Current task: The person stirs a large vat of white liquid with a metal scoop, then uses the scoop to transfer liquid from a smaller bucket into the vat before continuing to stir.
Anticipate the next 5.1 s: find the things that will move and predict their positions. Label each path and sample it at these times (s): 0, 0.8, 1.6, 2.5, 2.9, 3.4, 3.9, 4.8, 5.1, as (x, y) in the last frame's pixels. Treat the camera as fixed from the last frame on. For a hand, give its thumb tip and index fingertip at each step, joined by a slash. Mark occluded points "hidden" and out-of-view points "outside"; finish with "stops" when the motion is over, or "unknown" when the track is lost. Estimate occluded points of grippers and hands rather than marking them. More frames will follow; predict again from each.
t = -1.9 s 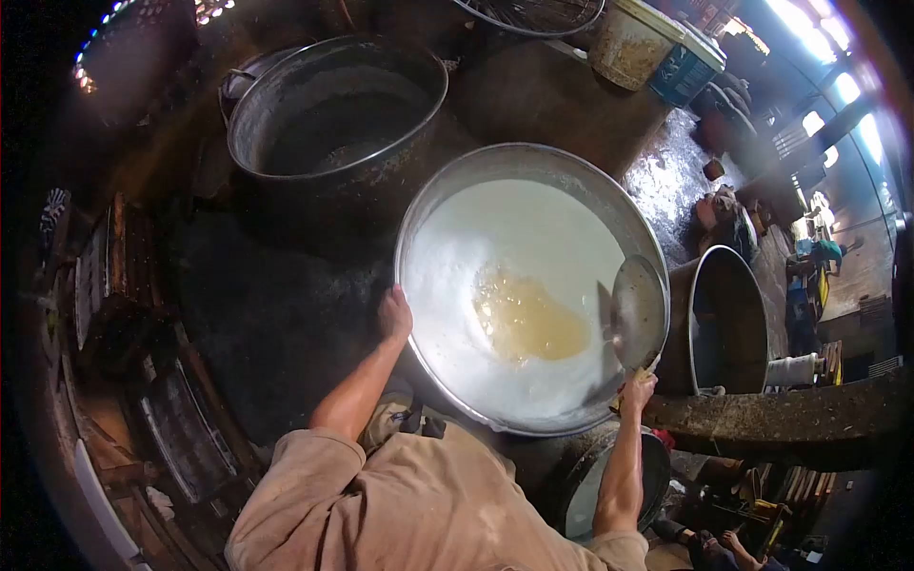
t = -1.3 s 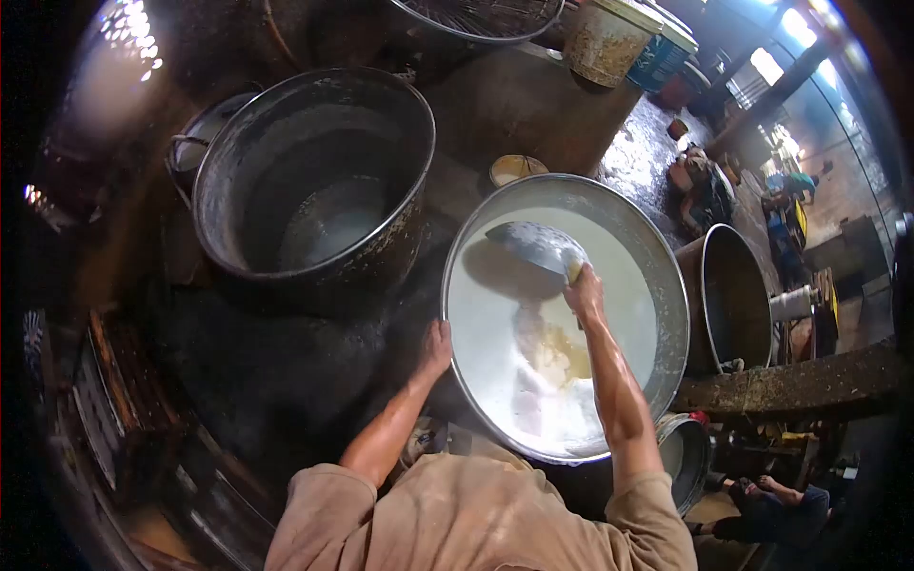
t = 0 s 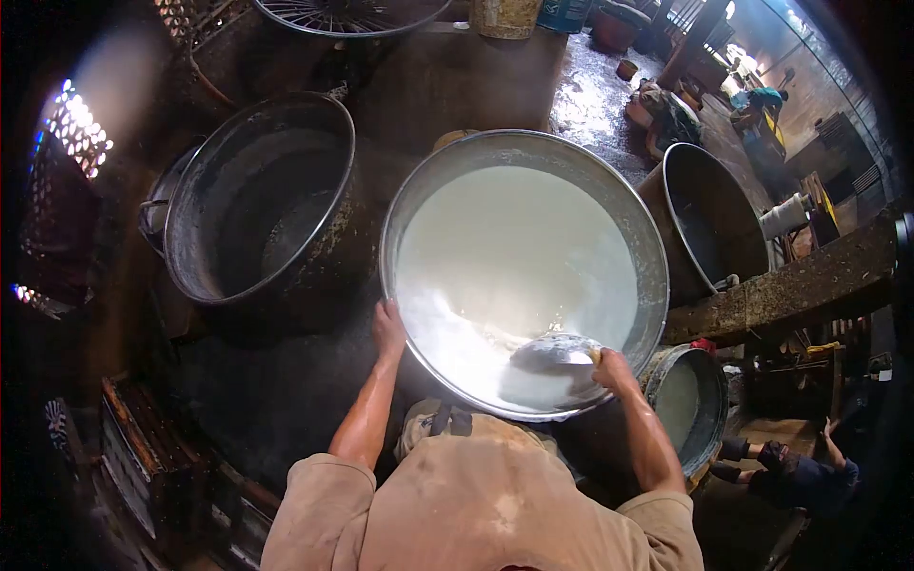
round metal scoop with wooden handle: (554, 355) (588, 288) (471, 322) (463, 254) (499, 321) (560, 361) (603, 281) (467, 320) (452, 295)
left hand: (391, 297)/(388, 301) (398, 313)/(386, 316) (388, 279)/(388, 280) (393, 281)/(390, 283) (391, 278)/(387, 281) (388, 283)/(386, 285) (390, 297)/(389, 301) (382, 278)/(381, 273) (392, 277)/(389, 278)
right hand: (598, 364)/(599, 359) (616, 314)/(619, 311) (505, 363)/(512, 356) (494, 265)/(499, 265) (525, 329)/(526, 328) (610, 378)/(609, 367) (637, 311)/(643, 300) (501, 360)/(505, 351) (501, 346)/(505, 329)

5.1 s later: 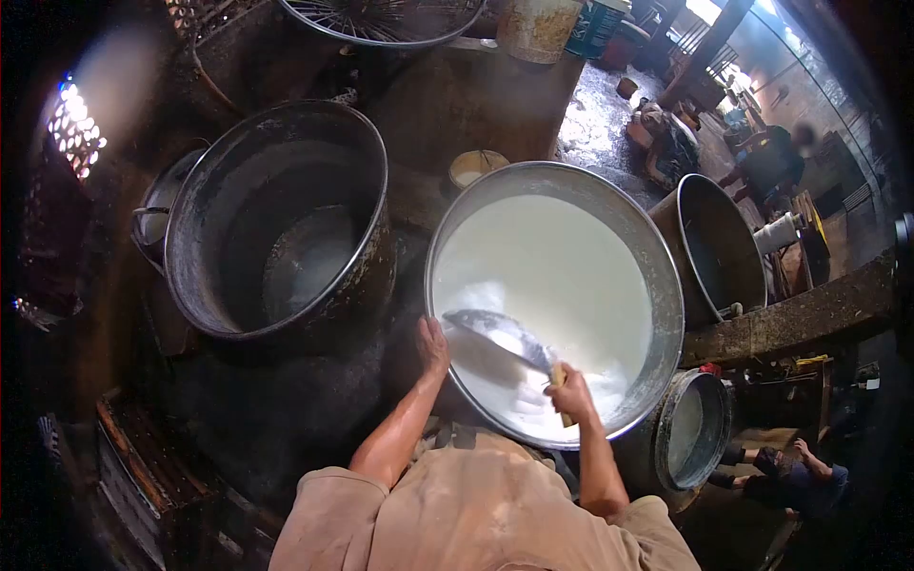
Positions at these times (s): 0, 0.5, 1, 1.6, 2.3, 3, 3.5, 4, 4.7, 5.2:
round metal scoop with wooden handle: (500, 335) (509, 266) (528, 344) (590, 396) (598, 331) (511, 356) (507, 291) (507, 296) (558, 390) (637, 351)
left hand: (434, 315)/(426, 313) (435, 315)/(430, 316) (434, 314)/(430, 317) (430, 323)/(425, 322) (432, 333)/(427, 335) (433, 332)/(430, 331) (435, 326)/(430, 323) (436, 323)/(430, 323) (433, 323)/(429, 325) (433, 327)/(428, 331)
right hand: (549, 385)/(551, 367) (539, 281)/(544, 281) (550, 347)/(558, 359) (635, 412)/(634, 400) (628, 356)/(628, 351) (544, 394)/(546, 388) (557, 339)/(559, 322) (540, 314)/(543, 311) (590, 405)/(593, 399) (674, 385)/(671, 367)

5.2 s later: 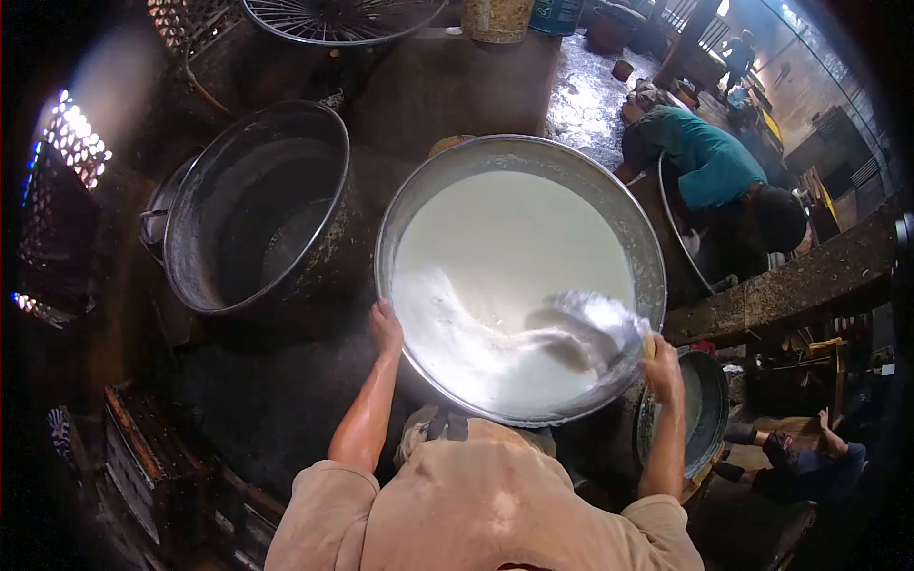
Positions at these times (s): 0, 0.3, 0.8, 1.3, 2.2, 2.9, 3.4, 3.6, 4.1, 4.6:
round metal scoop with wooden handle: (600, 320) (582, 293) (504, 322) (450, 322) (473, 291) (548, 368) (604, 282) (568, 299) (494, 323) (444, 309)
right hand: (644, 358)/(641, 337) (614, 325)/(616, 317) (538, 356)/(541, 352) (487, 369)/(494, 356) (504, 305)/(510, 303) (595, 391)/(595, 379) (635, 319)/(641, 306) (602, 324)/(604, 317) (527, 356)/(530, 350) (487, 356)/(493, 344)

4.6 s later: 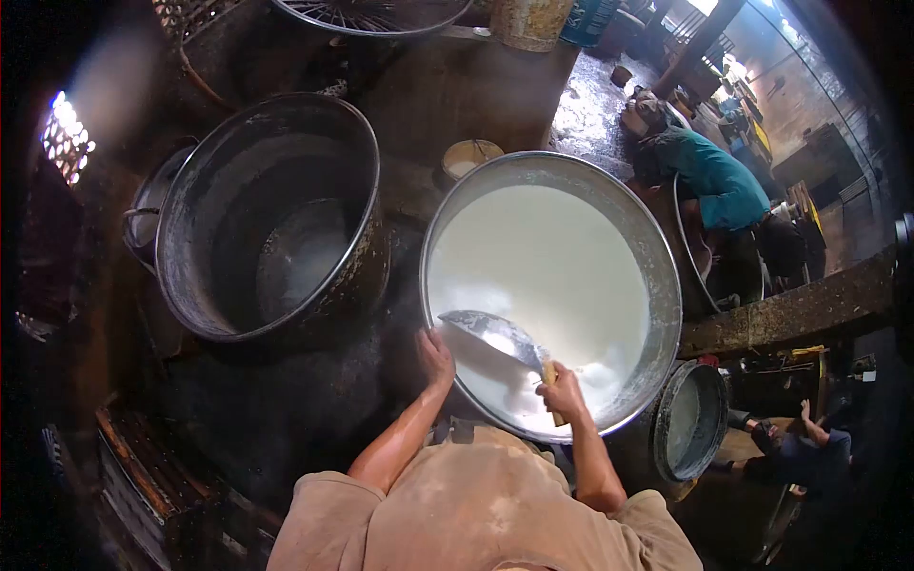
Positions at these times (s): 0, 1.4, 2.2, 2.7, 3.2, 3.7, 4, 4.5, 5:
round metal scoop with wooden handle: (494, 337) (560, 387) (600, 314) (532, 342) (499, 365) (668, 352) (680, 412) (718, 434) (680, 410)
left hand: (434, 327)/(427, 325) (431, 325)/(422, 324) (428, 322)/(420, 323) (432, 323)/(425, 325) (433, 326)/(426, 325) (435, 337)/(428, 337) (445, 353)/(436, 354) (437, 355)/(431, 353) (512, 416)/(488, 423)
right hand: (540, 383)/(543, 370) (598, 405)/(600, 394) (628, 341)/(628, 334) (562, 376)/(562, 371) (538, 407)/(541, 392) (649, 422)/(651, 419) (636, 452)/(637, 456) (701, 470)/(701, 473) (663, 438)/(665, 443)

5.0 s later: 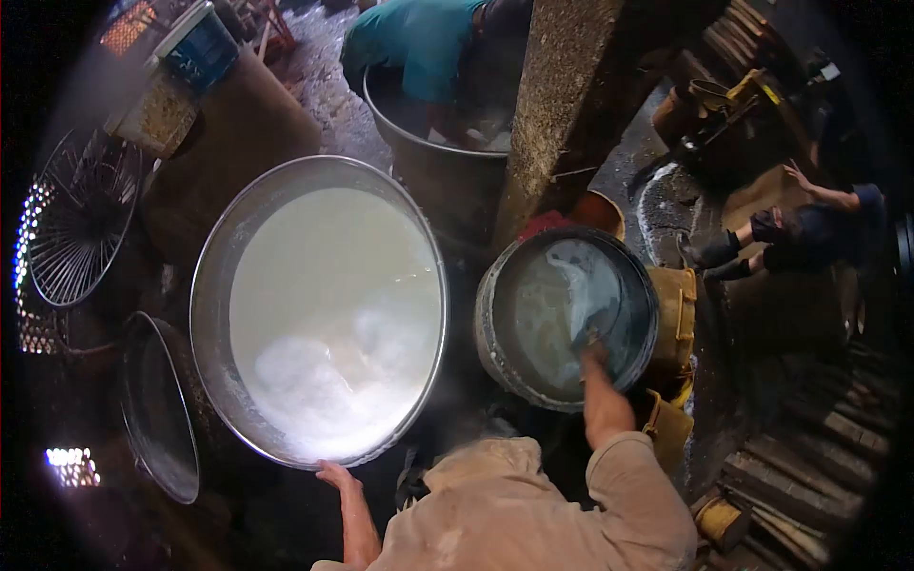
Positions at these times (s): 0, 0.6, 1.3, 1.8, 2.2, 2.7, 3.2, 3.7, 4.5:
round metal scoop with wooden handle: (583, 290) (547, 304) (575, 302) (412, 331) (302, 349) (307, 342) (360, 261) (596, 290) (537, 299)
left hand: (317, 455)/(322, 463) (329, 458)/(329, 468) (303, 459)/(310, 467) (269, 444)/(282, 447) (269, 447)/(280, 449) (272, 446)/(282, 449) (269, 445)/(281, 447) (266, 446)/(276, 449) (340, 501)/(342, 499)
right hand: (580, 339)/(591, 340) (542, 358)/(541, 358) (610, 368)/(614, 366) (470, 403)/(474, 397) (342, 403)/(343, 401) (339, 390)/(341, 388) (407, 303)/(420, 293) (632, 340)/(647, 325) (533, 349)/(534, 353)

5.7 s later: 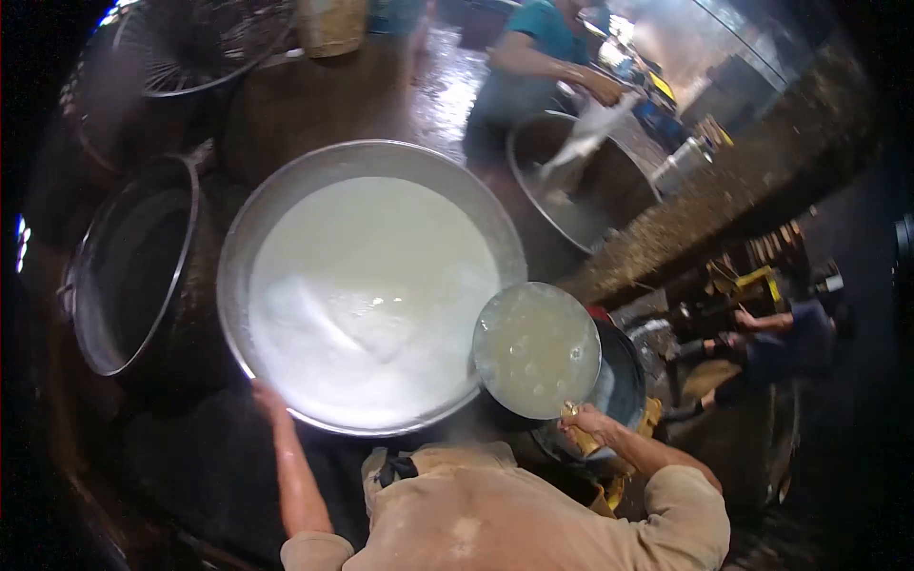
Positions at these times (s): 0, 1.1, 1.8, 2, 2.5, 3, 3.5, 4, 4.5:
round metal scoop with wooden handle: (537, 350) (392, 307) (610, 364) (603, 373) (550, 374) (563, 366) (590, 380) (492, 345) (357, 305)
left hand: (255, 375)/(263, 379) (260, 377)/(267, 382) (254, 377)/(252, 380) (258, 389)/(255, 393) (279, 486)/(278, 485) (285, 489)/(284, 485) (266, 423)/(262, 419) (255, 368)/(265, 378) (253, 370)/(256, 376)
right hand: (559, 422)/(561, 421) (407, 361)/(414, 359) (628, 409)/(637, 407) (609, 414)/(617, 414) (527, 408)/(525, 412) (553, 417)/(557, 419) (604, 437)/(607, 437) (517, 417)/(519, 416) (365, 371)/(368, 371)

